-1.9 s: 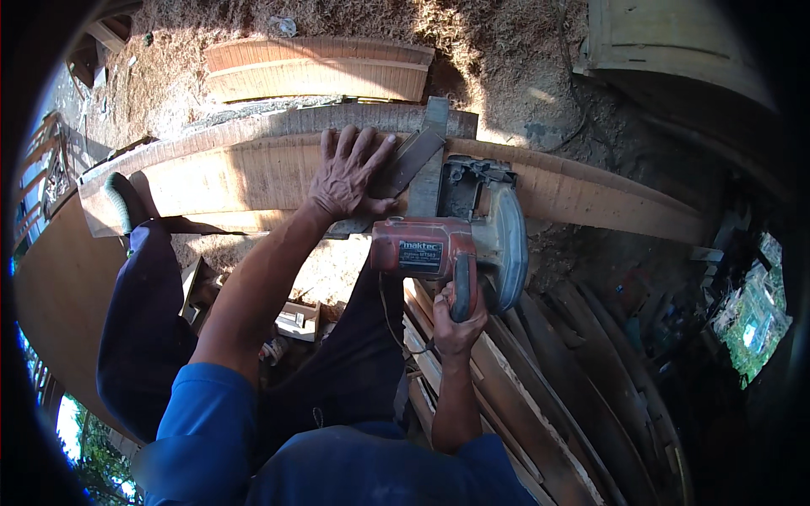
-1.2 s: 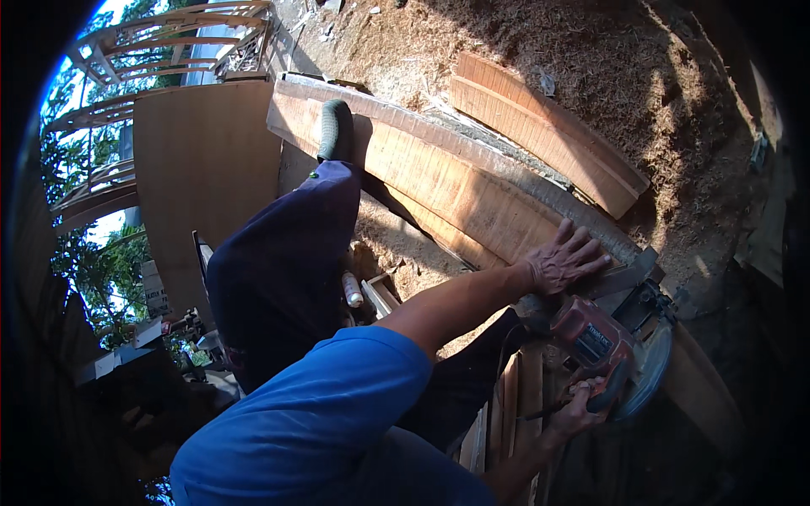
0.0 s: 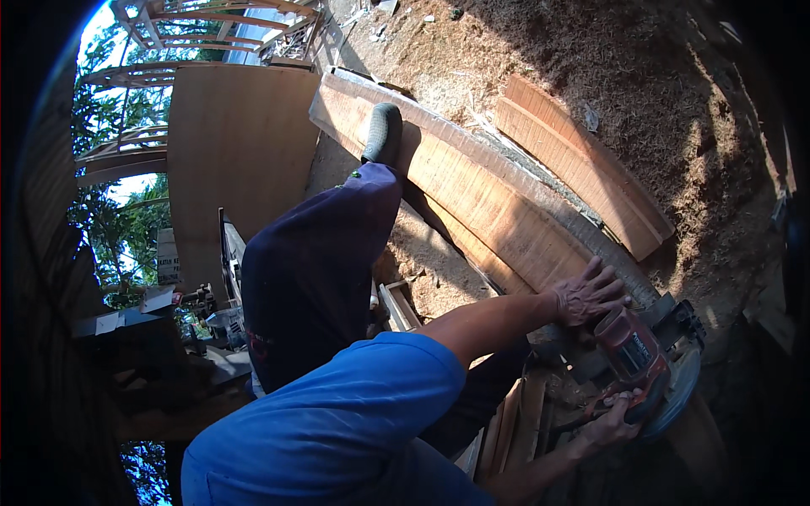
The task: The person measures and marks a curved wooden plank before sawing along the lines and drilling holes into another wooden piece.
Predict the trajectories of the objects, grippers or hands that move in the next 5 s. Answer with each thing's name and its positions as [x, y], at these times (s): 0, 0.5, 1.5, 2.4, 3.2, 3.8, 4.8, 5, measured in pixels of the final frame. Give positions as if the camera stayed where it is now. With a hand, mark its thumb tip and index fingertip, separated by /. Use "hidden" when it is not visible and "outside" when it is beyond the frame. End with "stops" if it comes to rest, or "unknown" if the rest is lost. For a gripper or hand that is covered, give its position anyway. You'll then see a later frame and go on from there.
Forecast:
red circular saw: [645, 358] [640, 384] [604, 442] [612, 425] hidden hidden [613, 432] [613, 432]
wooden T-shaped saw guide: [643, 316] [615, 316] [604, 313] [615, 326] [318, 224] [259, 245] hidden hidden
narrow wooden plank: [494, 219] [494, 219] [494, 219] [494, 219] [494, 219] [494, 219] [521, 222] [523, 229]
left hand: [582, 340]/[628, 297] [590, 338]/[625, 290] [584, 327]/[619, 279] [587, 334]/[625, 294] [308, 240]/[315, 241] [254, 262]/[255, 263] [463, 287]/[462, 275] [466, 241]/[464, 246]
right hand: [626, 397]/[651, 380] [630, 427]/[657, 416] [600, 423]/[610, 416] [607, 386]/[613, 379] [545, 378]/[554, 366] [500, 352]/[512, 342] [647, 343]/[661, 348] [649, 343]/[657, 348]

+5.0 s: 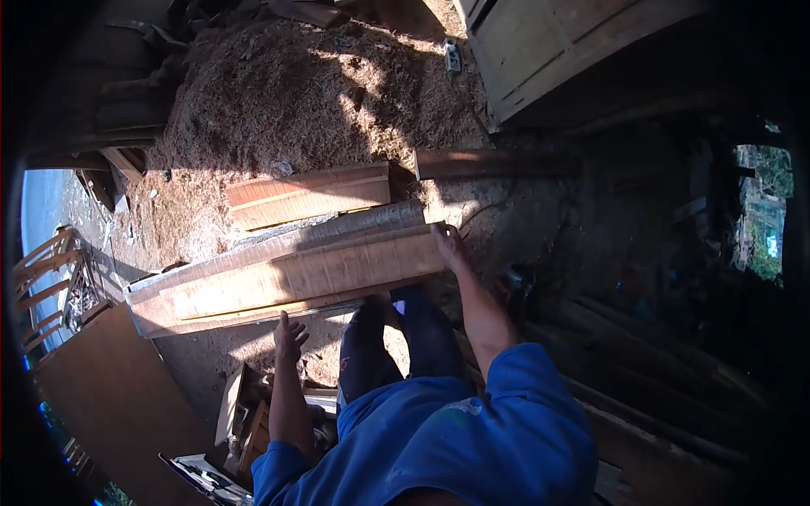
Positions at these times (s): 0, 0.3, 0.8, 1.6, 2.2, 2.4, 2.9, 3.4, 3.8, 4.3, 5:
narrow wooden plank: [314, 272] [327, 308] [282, 159] [612, 254] hidden hidden hidden hidden hidden hidden hidden
wide wooden plank with gray edge: [272, 249] [272, 249] [272, 249] [272, 249] [308, 279] [309, 276] [286, 287] [274, 278] [275, 278] [252, 276] [180, 294]
left hand: [284, 313]/[291, 318] [262, 313]/[282, 298] [311, 239]/[303, 206] [627, 257]/[610, 246] [312, 262]/[299, 268] [281, 312]/[278, 325] [265, 309]/[268, 326] [263, 302]/[263, 313] [267, 297]/[267, 313] [271, 295]/[269, 314] [148, 323]/[158, 336]
right hand: [431, 231]/[448, 225] [457, 289]/[468, 275] [445, 348]/[471, 333] [520, 304]/[519, 306] [497, 233]/[492, 233] [425, 232]/[428, 235] [434, 223]/[435, 226] [441, 228]/[445, 230] [442, 221]/[446, 224] [410, 211]/[415, 193] [121, 302]/[110, 296]

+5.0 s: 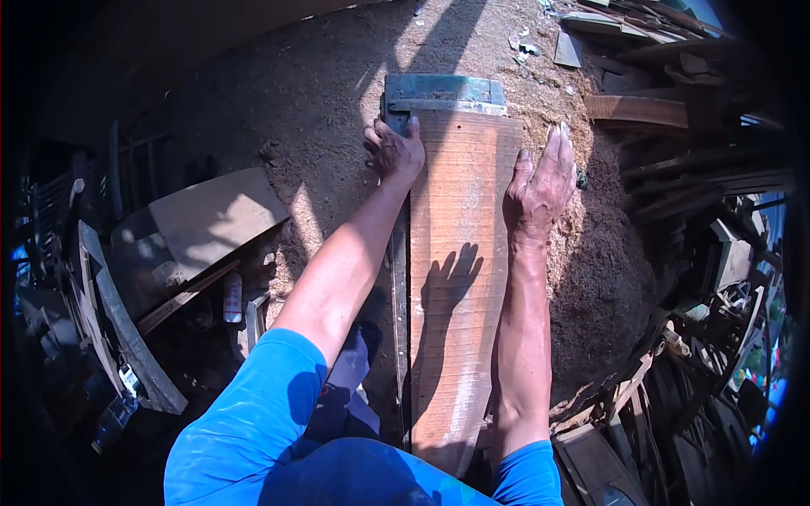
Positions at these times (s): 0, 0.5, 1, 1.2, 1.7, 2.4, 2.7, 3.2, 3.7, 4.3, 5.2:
wide wooden plank with gray edge: [456, 285] [453, 214] [454, 211] [451, 216] [452, 236] [412, 208] [419, 223] [462, 261] [457, 247] [454, 242] [485, 336]
left hand: [411, 122]/[371, 123] [420, 121]/[372, 116] [418, 122]/[374, 116] [418, 123]/[373, 118] [356, 117]/[369, 122] [339, 105]/[382, 147] [348, 116]/[386, 152] [429, 123]/[422, 128] [430, 144]/[423, 111] [448, 129]/[446, 113] [430, 108]/[434, 90]
right hand: [519, 157]/[552, 133] [479, 134]/[500, 120] [479, 138]/[497, 123] [479, 138]/[496, 122] [509, 128]/[516, 141] [462, 149]/[475, 141] [478, 154]/[484, 140] [508, 158]/[513, 163] [501, 154]/[504, 163] [502, 149]/[503, 154] [514, 217]/[540, 211]

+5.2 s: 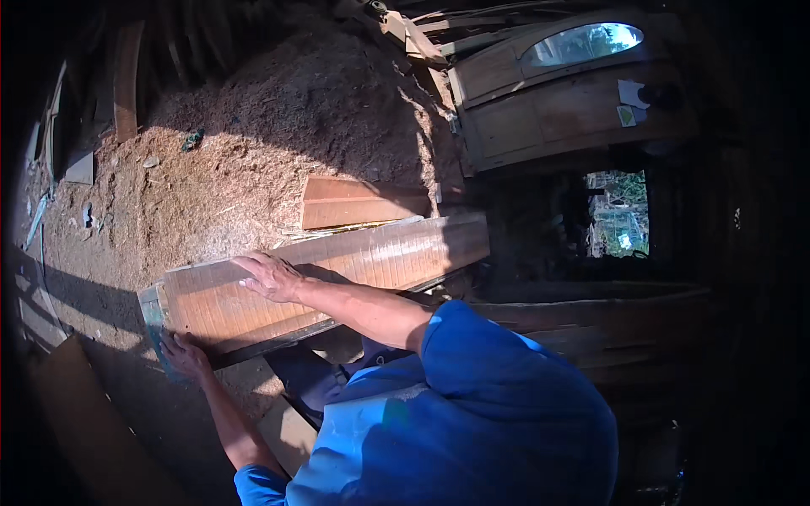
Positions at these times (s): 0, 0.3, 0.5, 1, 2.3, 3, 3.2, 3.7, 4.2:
wide wooden plank with gray edge: [342, 268] [403, 273] [403, 273] [403, 273] hidden hidden hidden hidden hidden
left hand: [180, 335]/[165, 332] [236, 372]/[218, 361] [325, 339]/[310, 321] [468, 275]/[457, 266] [518, 225]/[512, 224] [567, 215]/[562, 216] [568, 199]/[563, 197] [546, 191]/[542, 192] [554, 159]/[550, 160]
right hand: [245, 285]/[236, 258] [449, 339]/[450, 335] [458, 384]/[457, 383] [471, 380]/[467, 380] [537, 286]/[535, 287] [548, 264]/[546, 264] [562, 238]/[558, 238] [562, 207]/[561, 208] [568, 174]/[567, 174]

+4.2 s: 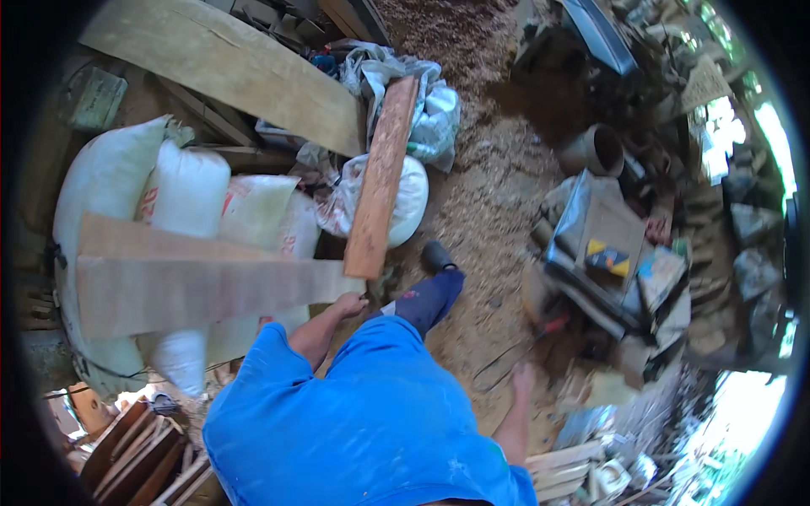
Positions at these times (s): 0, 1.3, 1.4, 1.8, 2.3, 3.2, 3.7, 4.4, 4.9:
red corded electric drill: hidden [303, 94] [303, 94] [303, 94] [309, 113] [351, 65] [311, 5] [483, 254] [496, 391]
left hand: [367, 303]/[361, 302] [253, 276]/[218, 279] [183, 223]/[151, 217] [120, 194]/[90, 215] [142, 177]/[111, 185] [163, 147]/[124, 160] [173, 147]/[141, 156] [493, 327]/[467, 318] [507, 422]/[490, 418]
right hand: [517, 364]/[520, 362] [350, 78]/[347, 82] [344, 76]/[341, 80] [317, 90]/[312, 98] [285, 109]/[285, 100] [313, 101]/[307, 95] [276, 3]/outside [430, 221]/[423, 222] [425, 399]/[407, 407]

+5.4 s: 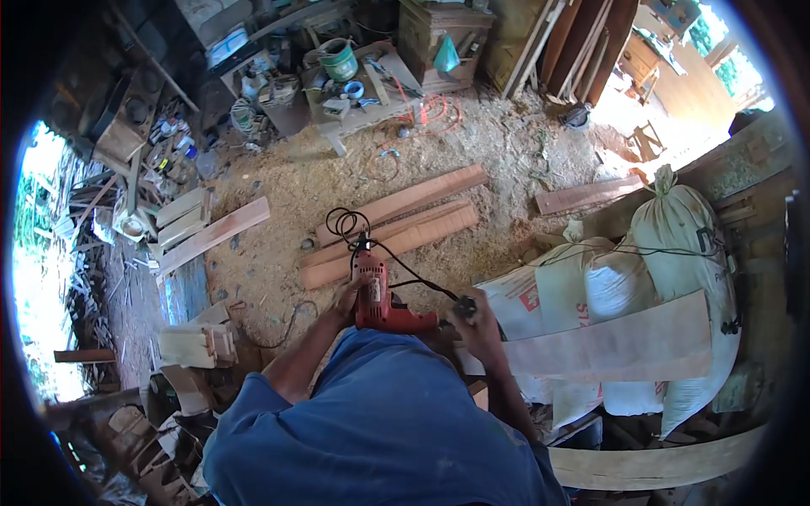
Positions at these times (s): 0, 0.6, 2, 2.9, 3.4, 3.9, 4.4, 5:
red corded electric drill: [377, 304] [472, 157] [643, 91] [597, 75] [659, 102] [670, 120] [676, 133] [680, 139]
left hand: [367, 275]/[376, 277] [479, 140]/[483, 145] [644, 87]/[647, 93] [599, 75]/[595, 74] [659, 99]/[655, 96] [672, 118]/[665, 115] [677, 132]/[669, 127] [682, 135]/[676, 132]
right hand: [453, 313]/[461, 295] [522, 203]/[517, 199] [683, 134]/[682, 138] [781, 254]/[783, 258] [688, 239]/[691, 245] [644, 246]/[641, 248] [650, 268]/[648, 271] [644, 265]/[641, 267]

